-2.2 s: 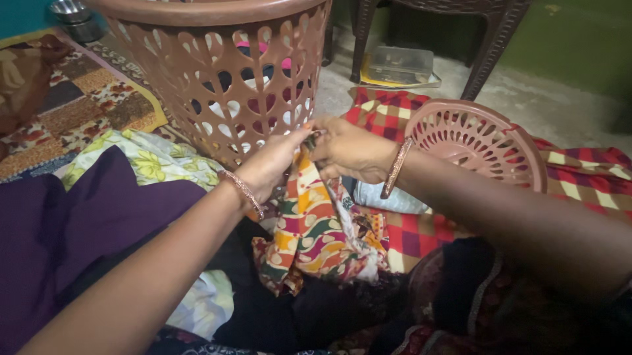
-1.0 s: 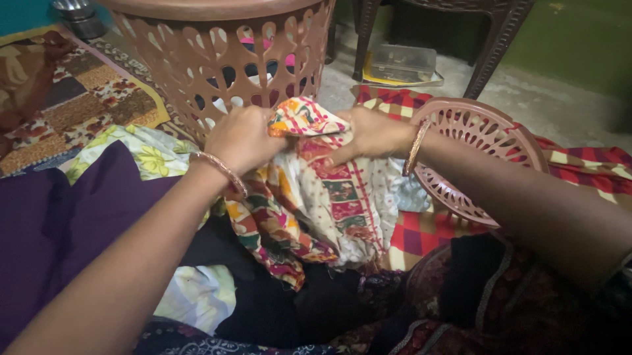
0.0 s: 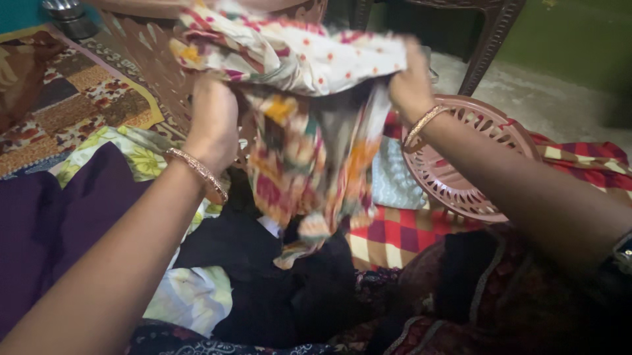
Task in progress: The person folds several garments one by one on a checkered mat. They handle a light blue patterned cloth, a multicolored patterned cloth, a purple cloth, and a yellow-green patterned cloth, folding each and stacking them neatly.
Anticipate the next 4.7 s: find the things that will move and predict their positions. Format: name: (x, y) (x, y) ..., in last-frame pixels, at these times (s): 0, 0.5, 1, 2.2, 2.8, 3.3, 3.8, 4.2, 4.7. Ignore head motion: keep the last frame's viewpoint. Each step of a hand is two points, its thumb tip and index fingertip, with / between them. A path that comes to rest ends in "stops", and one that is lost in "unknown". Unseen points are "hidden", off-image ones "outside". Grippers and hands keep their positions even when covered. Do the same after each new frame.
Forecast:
multicolored patterned cloth: (301, 118) (293, 94) (294, 161) (310, 161) (309, 152) (307, 145) (307, 143) (315, 147) (308, 115)
left hand: (218, 67)/(239, 61) (207, 63)/(204, 41) (249, 79)/(247, 64) (264, 71)/(258, 84) (265, 93)/(270, 50) (275, 80)/(278, 48) (272, 68)/(288, 35) (282, 108)/(249, 81) (282, 28)/outside
right hand: (389, 61)/(386, 46) (383, 71)/(377, 71) (352, 182)/(342, 152) (314, 128)/(296, 105) (326, 141)/(319, 88) (319, 139)/(308, 72) (326, 158)/(307, 147) (327, 105)/(315, 95) (331, 173)/(310, 132)

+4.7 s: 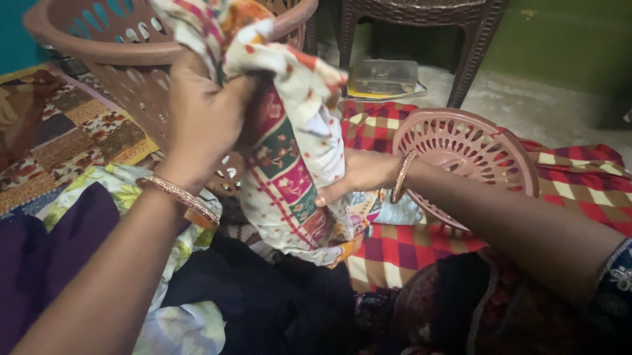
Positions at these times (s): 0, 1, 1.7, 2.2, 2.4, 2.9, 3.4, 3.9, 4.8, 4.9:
multicolored patterned cloth: (291, 148) (322, 179) (306, 181) (307, 185) (312, 177) (310, 182) (322, 187) (337, 157) (357, 261) (360, 257)
left hand: (258, 73)/(254, 37) (290, 141)/(300, 145) (252, 102)/(260, 104) (251, 123)/(261, 119) (247, 106)/(262, 109) (241, 94)/(256, 89) (280, 133)/(282, 116) (298, 81)/(305, 69) (320, 321)/(318, 324) (323, 314)/(319, 319)
right hand: (318, 201)/(297, 161) (334, 118)/(323, 96) (342, 98)/(323, 115) (353, 92)/(335, 106) (364, 70)/(346, 98) (367, 68)/(343, 88) (346, 112)/(344, 94) (371, 74)/(363, 63) (418, 303)/(401, 287) (418, 300)/(402, 285)

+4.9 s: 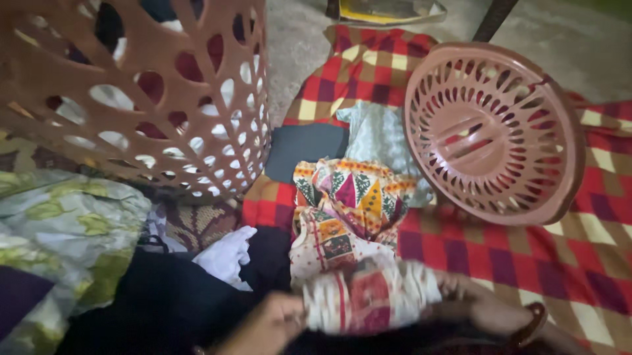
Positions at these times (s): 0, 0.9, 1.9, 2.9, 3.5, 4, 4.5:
multicolored patterned cloth: (354, 247) (348, 218) (356, 215) (339, 141) (325, 157) (324, 150) (318, 160)
left hand: (304, 321)/(298, 329) (348, 222)/(343, 192) (335, 198)/(303, 181) (319, 135)/(310, 138) (325, 190)/(301, 159) (328, 200)/(303, 162) (324, 197)/(298, 155)
right hand: (425, 307)/(406, 283) (340, 212)/(346, 183) (385, 209)/(406, 196) (368, 147)/(362, 146) (360, 184)/(371, 156) (344, 193)/(346, 160) (329, 197)/(330, 160)

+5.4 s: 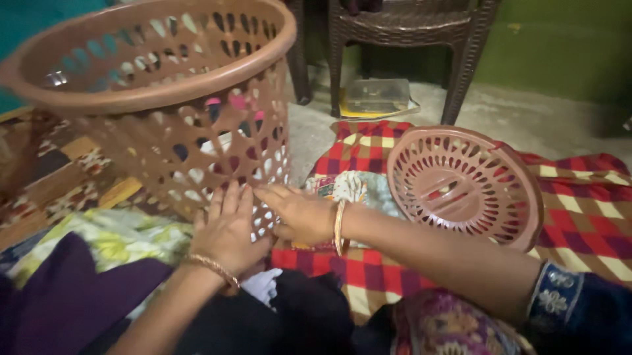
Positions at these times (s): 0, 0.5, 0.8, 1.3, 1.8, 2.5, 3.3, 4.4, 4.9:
purple cloth: (69, 301) (69, 301) outside outside (50, 294) (83, 285) (198, 299) (265, 261) (296, 240)
left hand: (269, 240)/(247, 183) (174, 296)/(155, 239) (145, 308)/(128, 282) (168, 242)/(170, 233) (113, 282)/(108, 267) (201, 259)/(191, 221) (223, 220)/(234, 197) (229, 214)/(220, 198) (184, 187)/(191, 185)
right hand: (280, 232)/(261, 189) (209, 280)/(162, 240) (214, 295)/(174, 263) (182, 271)/(173, 223) (320, 126)/(317, 118) (286, 186)/(274, 175) (259, 238)/(244, 209) (359, 154)/(348, 152) (372, 122)/(365, 121)

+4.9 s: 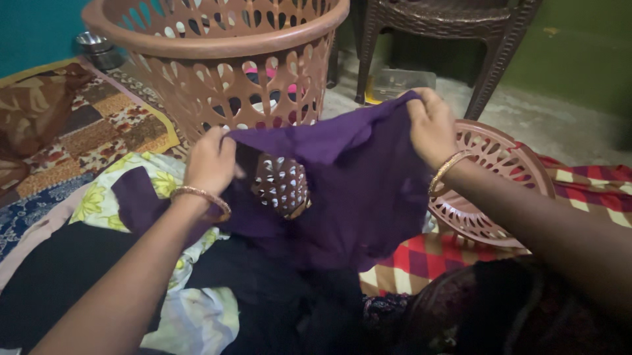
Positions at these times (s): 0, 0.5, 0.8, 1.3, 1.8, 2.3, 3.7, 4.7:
purple cloth: (331, 197) (344, 206) (326, 196) (317, 205) (322, 194) (321, 209) (327, 196) (339, 212)
left hand: (230, 140)/(234, 140) (320, 191)/(312, 154) (261, 136)/(266, 133) (228, 185)/(225, 158) (211, 137)/(225, 144) (282, 141)/(287, 157) (298, 169)/(281, 137) (326, 134)/(339, 118)
right hand: (411, 99)/(404, 98) (351, 135)/(342, 135) (369, 157)/(359, 132) (411, 156)/(405, 140) (411, 134)/(399, 137) (344, 135)/(358, 158) (364, 130)/(359, 119) (355, 185)/(338, 123)

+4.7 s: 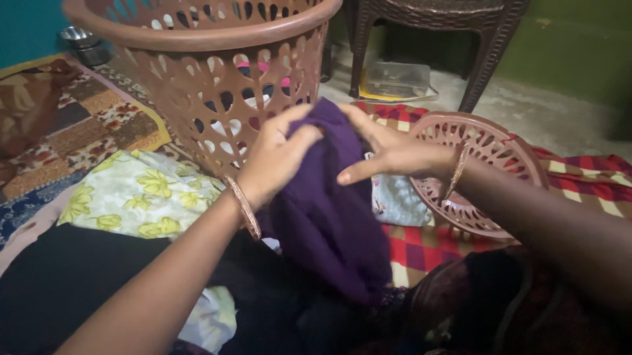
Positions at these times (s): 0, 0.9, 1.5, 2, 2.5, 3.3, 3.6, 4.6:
purple cloth: (331, 207) (318, 203) (318, 152) (324, 105) (338, 163) (312, 196) (326, 224) (321, 218)
left hand: (316, 128)/(329, 112) (300, 121)/(294, 111) (317, 132)/(321, 90) (303, 106)/(297, 38) (316, 121)/(329, 61) (286, 123)/(283, 108) (299, 161)/(296, 158) (331, 174)/(324, 180)
right hand: (346, 179)/(328, 118) (316, 179)/(305, 158) (340, 226)/(311, 208) (376, 125)/(380, 105) (397, 248)/(375, 229) (368, 234)/(361, 228) (359, 206)/(354, 204) (326, 198)/(336, 130)

